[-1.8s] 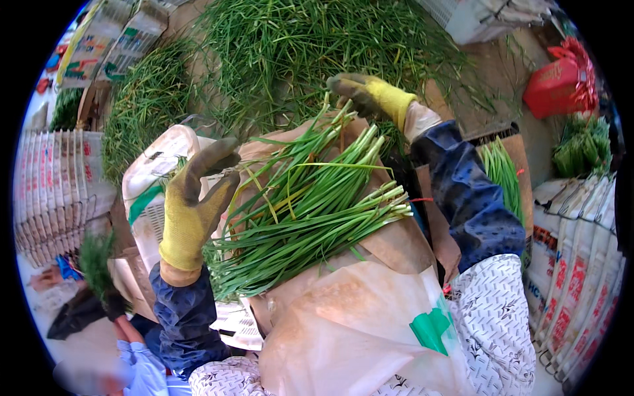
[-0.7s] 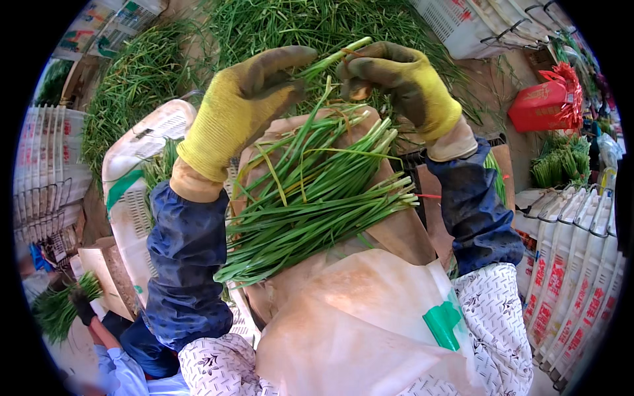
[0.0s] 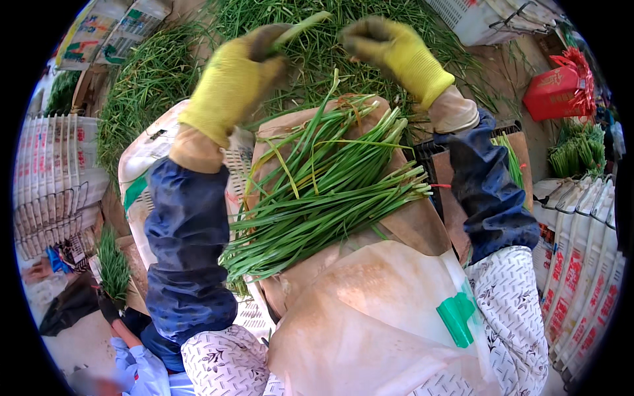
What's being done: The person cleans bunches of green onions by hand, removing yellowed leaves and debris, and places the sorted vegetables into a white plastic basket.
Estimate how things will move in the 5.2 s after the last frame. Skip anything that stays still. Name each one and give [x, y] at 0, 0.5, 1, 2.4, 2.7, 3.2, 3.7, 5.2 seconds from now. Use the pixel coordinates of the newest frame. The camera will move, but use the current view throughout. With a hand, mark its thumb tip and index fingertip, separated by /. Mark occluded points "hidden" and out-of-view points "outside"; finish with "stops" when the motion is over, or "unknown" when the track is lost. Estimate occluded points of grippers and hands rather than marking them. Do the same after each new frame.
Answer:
bunch of green onions: [277, 45] [180, 72] [169, 91] [317, 63] [266, 38] [246, 17] [253, 22] [279, 50]
left hand: [289, 53]/[291, 28] [205, 61]/[211, 51] [188, 79]/[192, 73] outside outside outside outside [260, 7]/[255, 11]
right hand: [347, 52]/[347, 44] [385, 49]/[377, 50] [379, 92]/[373, 88] outside [307, 71]/[302, 70] [366, 46]/[364, 23] outside [278, 33]/[281, 26]

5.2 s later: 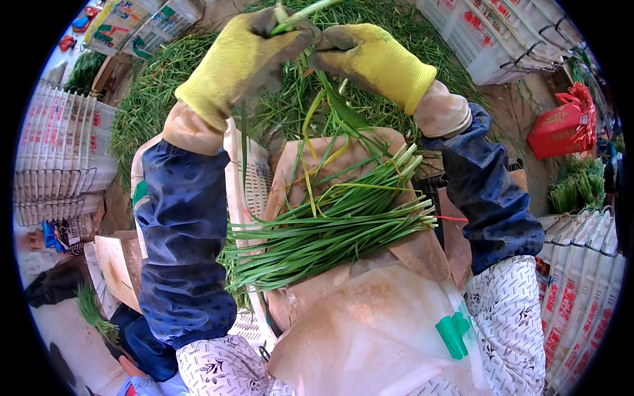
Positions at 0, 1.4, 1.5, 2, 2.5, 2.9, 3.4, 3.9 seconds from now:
bunch of green onions: [319, 79] [174, 99] [175, 102] [222, 84] [328, 122] [308, 126] [298, 125] [308, 123]
left hand: [306, 35]/[298, 38] [134, 43]/[141, 28] [146, 35]/[161, 16] [299, 36]/[294, 29] [361, 86]/[357, 65] [341, 65]/[336, 71] [329, 64]/[337, 65] [332, 64]/[337, 73]
right hand: [316, 63]/[317, 56] [408, 130]/[403, 126] [408, 124]/[404, 120] [416, 66]/[410, 59] [380, 60]/[365, 44] [378, 74]/[370, 76] [361, 79]/[358, 82] [333, 114]/[333, 110]

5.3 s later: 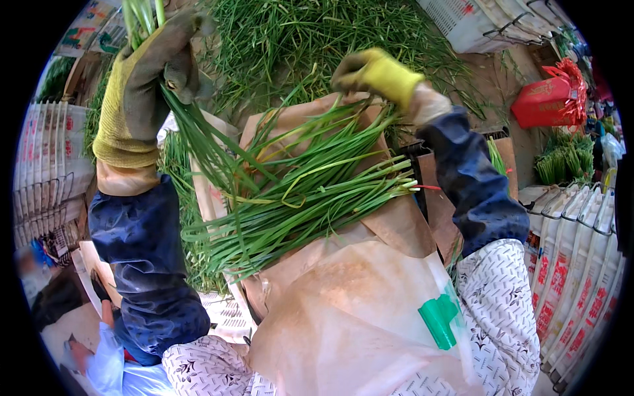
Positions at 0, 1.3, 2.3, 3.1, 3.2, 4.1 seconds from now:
bunch of green onions: [188, 119] [192, 95] [243, 83] [256, 112] [254, 102] [299, 117]
left hand: [180, 36]/[211, 27] [214, 15]/[229, 27] [313, 45]/[310, 28] [293, 82]/[299, 53] [286, 71]/[292, 55] [342, 94]/[335, 56]
right hand: [340, 79]/[337, 76] [331, 179]/[322, 168] [352, 49]/[345, 42] [403, 26]/[386, 33] [419, 31]/[412, 26] [346, 81]/[342, 82]

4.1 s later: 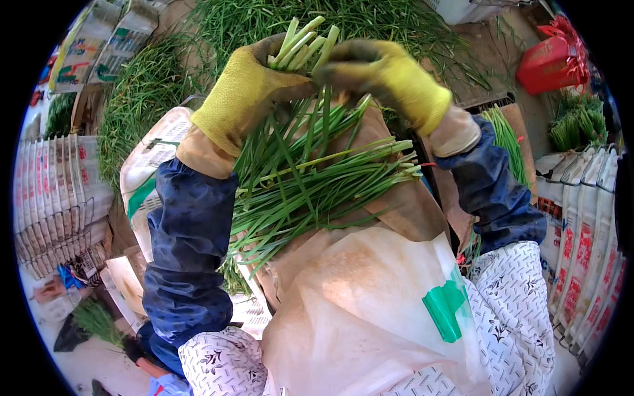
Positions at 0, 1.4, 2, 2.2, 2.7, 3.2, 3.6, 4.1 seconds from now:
bunch of green onions: [282, 114] [245, 129] [250, 130] [248, 128] [280, 124] [278, 125] [275, 131] [275, 129]
left hand: [319, 83]/[309, 48] [281, 90]/[275, 56] [290, 96]/[283, 86] [293, 92]/[283, 84] [322, 94]/[318, 58] [321, 99]/[322, 48] [313, 107]/[311, 42] [303, 101]/[314, 72]
right hand: [317, 70]/[318, 72] [322, 55]/[310, 66] [409, 14]/[375, 6] [375, 58]/[373, 39] [327, 56]/[322, 55] [311, 98]/[319, 103] [307, 95]/[303, 87] [341, 63]/[334, 74]

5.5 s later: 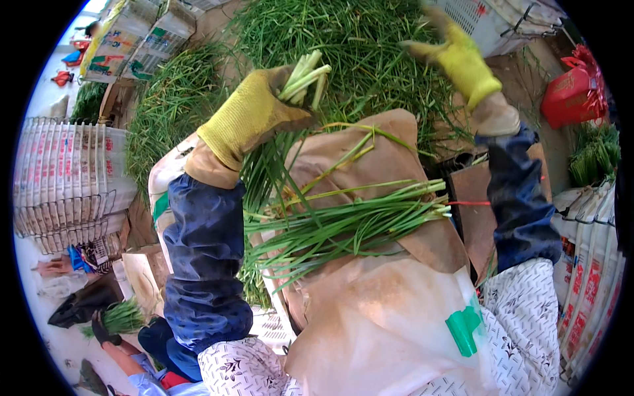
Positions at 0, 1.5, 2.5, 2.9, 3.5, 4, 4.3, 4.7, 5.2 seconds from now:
bunch of green onions: [272, 148] [154, 142] [231, 172] [244, 176] [253, 171] [229, 127] [211, 41] [325, 158] [302, 127]
yellowed onion leaf: hidden [222, 117] [278, 156] [249, 122] [237, 51] hidden hidden hidden hidden
left hand: [321, 117]/[324, 81] [78, 158]/[90, 129] [174, 154]/[183, 125] [187, 152]/[200, 105] [229, 136]/[219, 106] [176, 94]/[190, 67] [143, 95]/[169, 48] [278, 105]/[299, 64] [253, 82]/[269, 70]
right hand: [410, 35]/[416, 6] [319, 107]/[305, 69] [236, 135]/[255, 147] [215, 78]/[228, 123] [205, 45]/[191, 70] [244, 164]/[239, 133] [234, 72]/[231, 76] [318, 101]/[308, 78] [305, 155]/[278, 94]

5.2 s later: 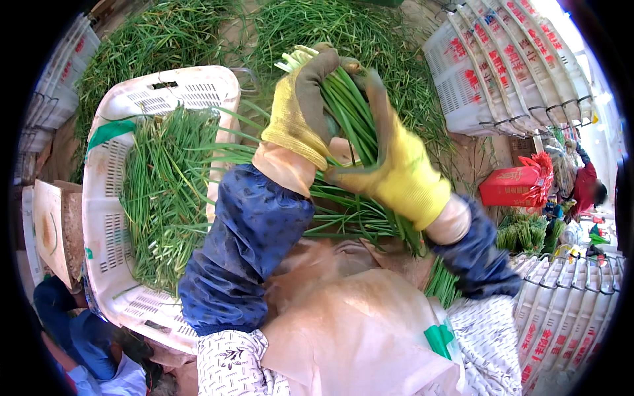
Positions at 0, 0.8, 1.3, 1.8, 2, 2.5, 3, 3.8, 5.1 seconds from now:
bunch of green onions: [352, 119] [398, 173] [367, 132] [376, 152] [378, 158] [370, 164] [351, 160] [364, 162] [297, 34]
left hand: [330, 53]/[344, 54] [416, 130]/[411, 116] [344, 58]/[354, 51] [374, 94]/[381, 84] [378, 102]/[385, 94] [369, 99]/[386, 98] [334, 89]/[347, 81] [361, 113]/[368, 109] [188, 14]/[198, 6]
right hand: [344, 145]/[360, 81] [394, 74]/[392, 71] [463, 43]/[447, 51] [363, 31]/[339, 61] [406, 2]/[377, 4] [386, 114]/[366, 102] [371, 170]/[366, 160] [393, 71]/[375, 78] [417, 90]/[420, 79]

